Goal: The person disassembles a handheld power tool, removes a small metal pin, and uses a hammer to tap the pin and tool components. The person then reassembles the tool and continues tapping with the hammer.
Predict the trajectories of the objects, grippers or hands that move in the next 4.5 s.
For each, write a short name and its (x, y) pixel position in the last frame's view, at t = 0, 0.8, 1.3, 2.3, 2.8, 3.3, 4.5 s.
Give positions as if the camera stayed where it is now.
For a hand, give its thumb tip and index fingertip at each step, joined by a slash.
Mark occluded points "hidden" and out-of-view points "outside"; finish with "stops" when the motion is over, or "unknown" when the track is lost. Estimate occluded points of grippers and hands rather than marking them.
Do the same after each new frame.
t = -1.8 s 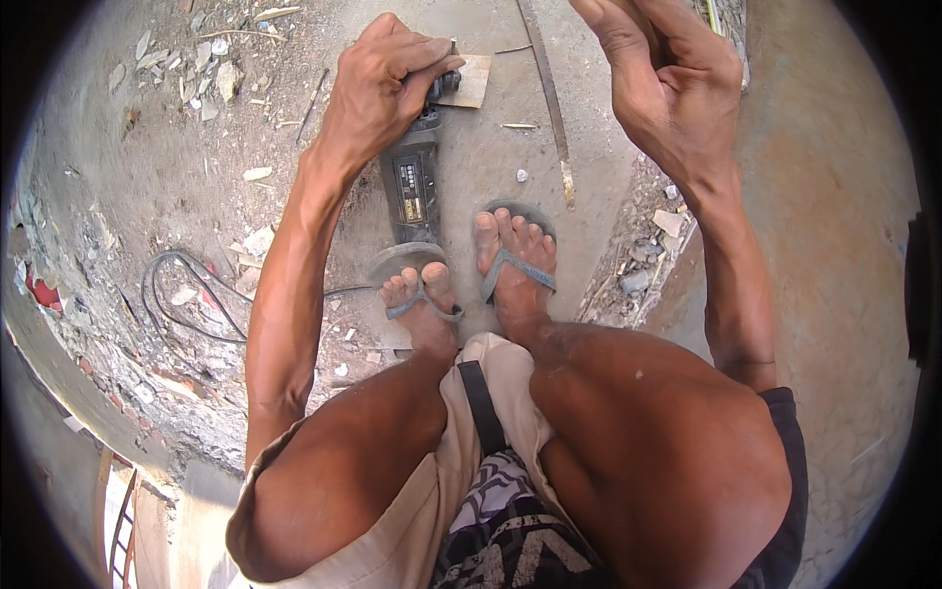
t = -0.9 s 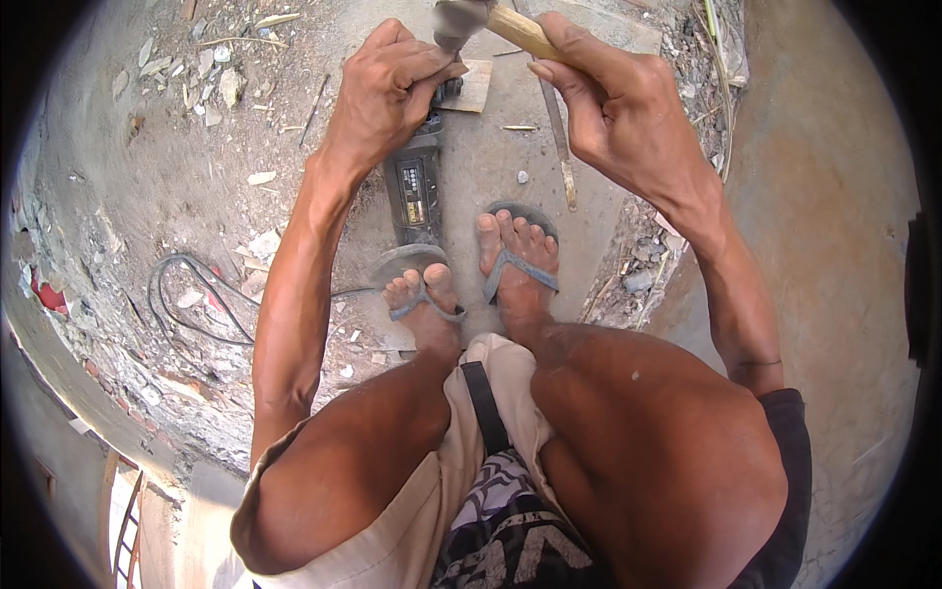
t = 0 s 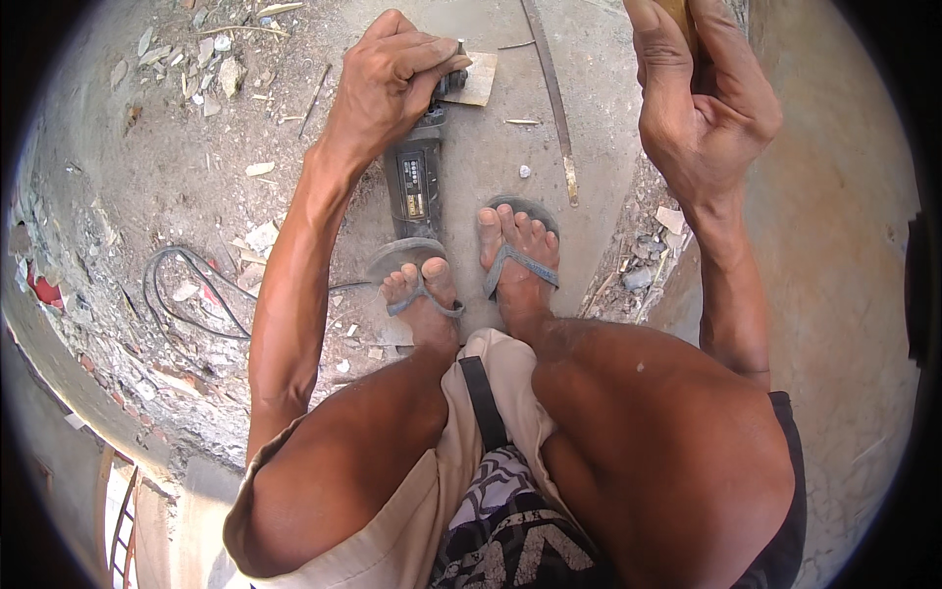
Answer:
wooden-handled hammer: (673, 9) (559, 16) (565, 17) (520, 36) (587, 10) (624, 13) (534, 26)
small metal pin: (461, 49) (446, 57) (434, 49) (448, 59) (447, 60) (434, 50) (437, 53)
left hand: (456, 66)/(462, 55) (437, 77)/(447, 62) (435, 68)/(432, 56) (440, 73)/(448, 61) (431, 80)/(446, 66) (439, 71)/(438, 62) (439, 71)/(441, 63)
right hand: outside (559, 59)/(547, 9) (572, 57)/(579, 14) (557, 49)/outside (588, 44)/outside (617, 43)/outside (552, 59)/(544, 21)

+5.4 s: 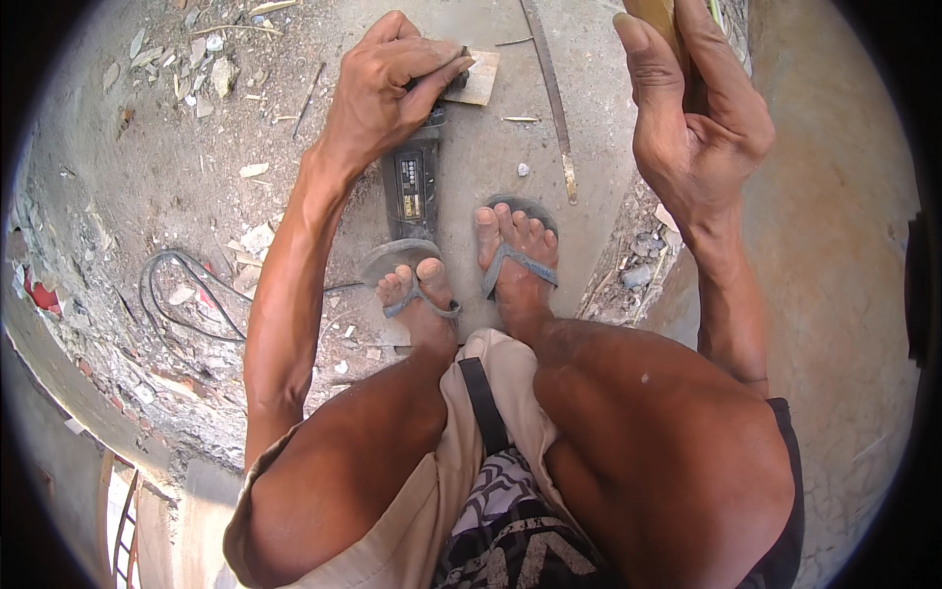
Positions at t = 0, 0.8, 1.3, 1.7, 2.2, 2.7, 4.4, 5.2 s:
wooden-handled hammer: (652, 15) (603, 17) (548, 29) (569, 19) (603, 22) (551, 34) (561, 41) (568, 22)
small metal pin: (465, 52) (444, 37) (462, 52) (457, 55) (450, 45) (463, 51) stops
right hand: (624, 28)/outside (612, 56)/(620, 5) (576, 70)/(573, 18) (580, 62)/(571, 5) (603, 65)/(613, 11) (571, 78)/(567, 27) (570, 81)/(573, 34) (584, 70)/(577, 8)

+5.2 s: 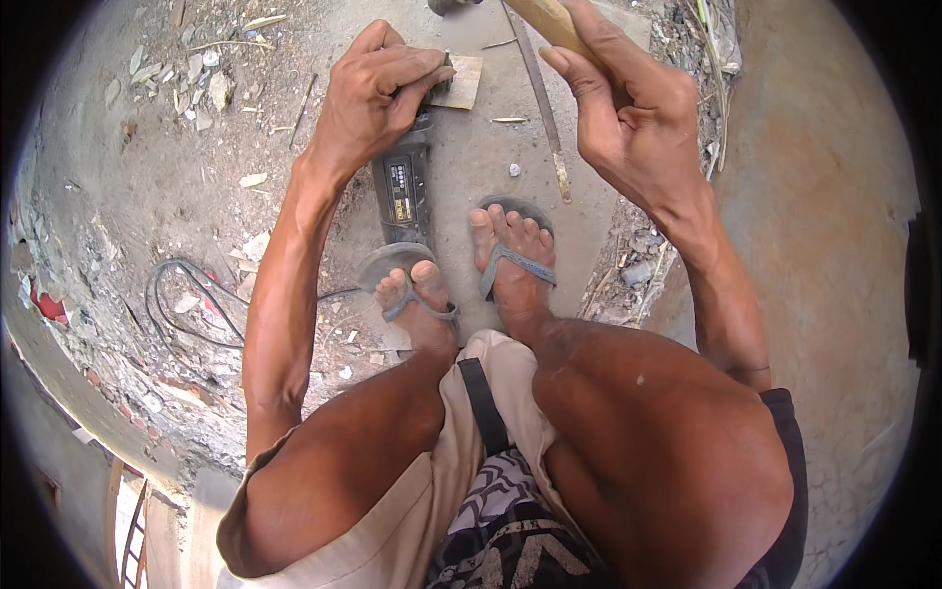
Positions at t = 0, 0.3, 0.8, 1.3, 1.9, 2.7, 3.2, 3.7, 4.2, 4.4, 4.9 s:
wooden-handled hammer: (548, 19) (561, 34) (557, 38) (584, 17) (541, 18) (560, 23) (562, 11) (562, 17) (529, 35) (597, 23) (573, 22)
right hand: (567, 66)/(555, 5) (572, 73)/(569, 24) (564, 75)/(567, 31) (575, 44)/outside (565, 51)/outside (566, 59)/(569, 17) (556, 30)/outside (576, 38)/outside (575, 59)/(565, 3) (582, 51)/outside (588, 57)/(583, 13)

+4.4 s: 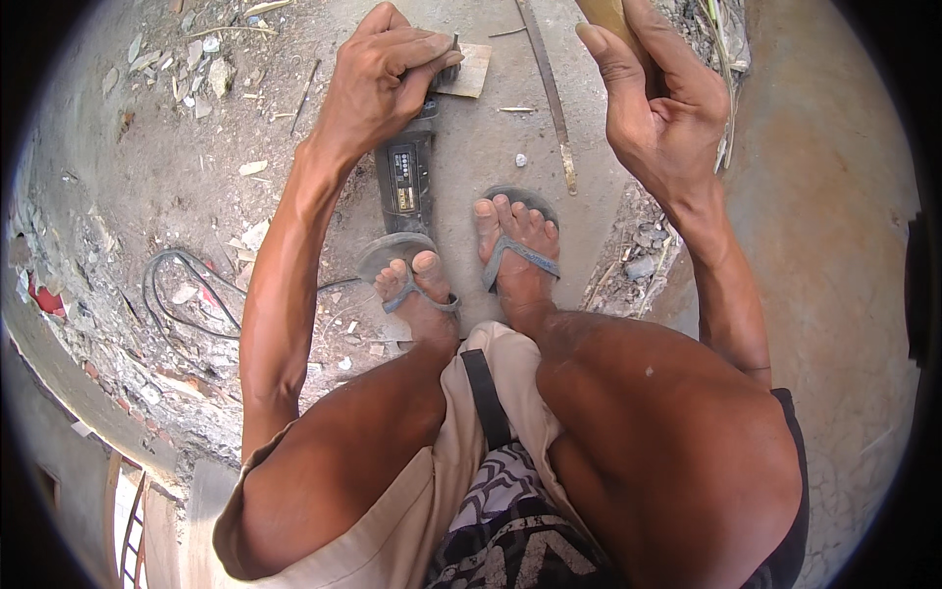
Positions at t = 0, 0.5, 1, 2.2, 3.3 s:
wooden-handled hammer: (606, 13) (581, 12) (612, 12) (542, 13) (609, 9)
right hand: (591, 41)/outside (595, 48)/(591, 4) (582, 38)/outside (579, 52)/outside (583, 21)/outside

